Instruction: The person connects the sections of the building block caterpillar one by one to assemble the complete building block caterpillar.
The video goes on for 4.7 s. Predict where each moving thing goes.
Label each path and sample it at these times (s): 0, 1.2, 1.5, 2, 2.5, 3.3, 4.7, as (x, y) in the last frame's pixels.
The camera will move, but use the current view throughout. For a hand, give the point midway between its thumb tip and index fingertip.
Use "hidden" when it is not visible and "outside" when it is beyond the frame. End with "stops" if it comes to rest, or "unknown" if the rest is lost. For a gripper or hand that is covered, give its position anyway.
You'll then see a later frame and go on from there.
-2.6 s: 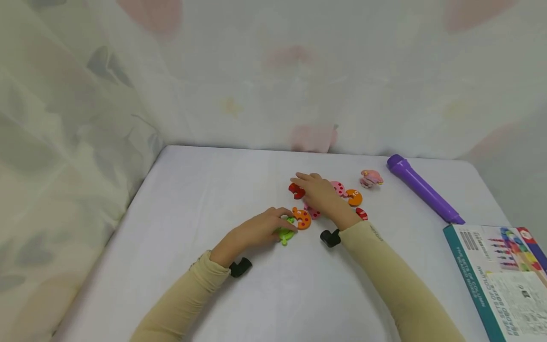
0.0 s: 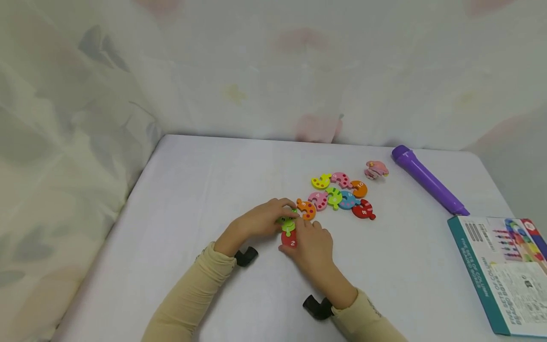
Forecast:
orange dotted caterpillar piece number 3: (307, 210) (310, 215) (314, 231) (307, 246) stops
pink dotted caterpillar piece number 4: (319, 200) (319, 200) (319, 200) (319, 200) (319, 200) (319, 200) (313, 231)
right hand: (283, 238) (300, 214) (303, 232) (297, 247) (295, 248) (320, 211) (303, 233)

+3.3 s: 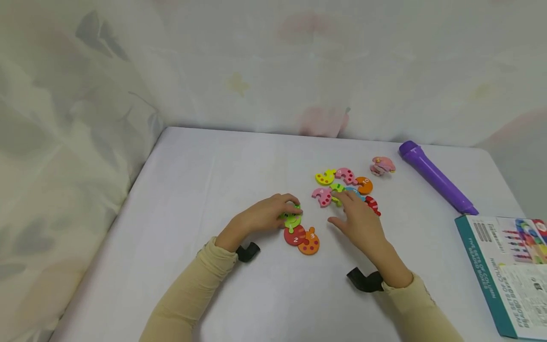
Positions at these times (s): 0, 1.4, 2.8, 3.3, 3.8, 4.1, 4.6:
pink dotted caterpillar piece number 4: (322, 197) (317, 228) stops
green striped caterpillar piece: (338, 193) (338, 193) (338, 193) (334, 198) (325, 216) stops
right hand: (324, 209) (306, 230) (330, 195) (323, 199) (316, 219) (315, 221) (320, 216)

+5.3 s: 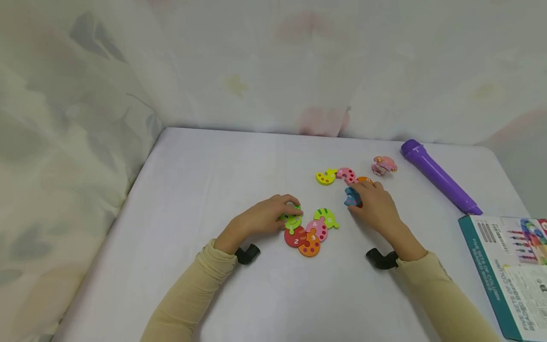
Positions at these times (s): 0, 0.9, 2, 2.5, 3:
blue caterpillar piece: (352, 197) (344, 225) (340, 226) stops
right hand: (346, 197) (333, 227) (331, 225) (341, 190) (322, 181)

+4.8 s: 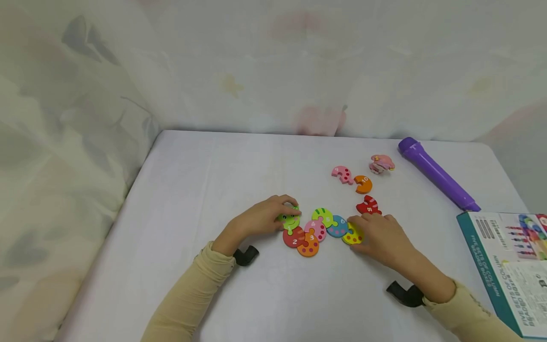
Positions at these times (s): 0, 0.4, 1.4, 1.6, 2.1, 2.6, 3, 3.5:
red striped caterpillar piece number 8: (368, 206) (368, 206) (367, 203) (368, 206) (360, 218) stops
right hand: (344, 237) (343, 238) (359, 205) (360, 208) (351, 222) (350, 223) (348, 224) (348, 183)

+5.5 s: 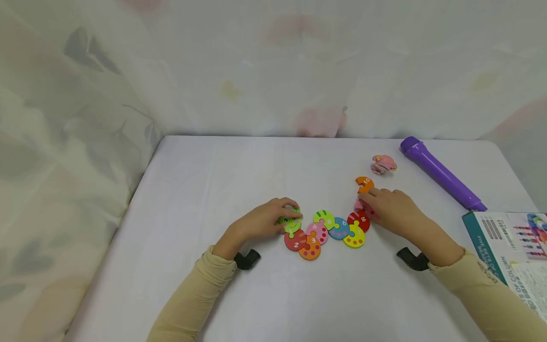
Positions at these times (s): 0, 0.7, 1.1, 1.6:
right hand: (360, 211) (361, 211) (360, 213) (361, 192)

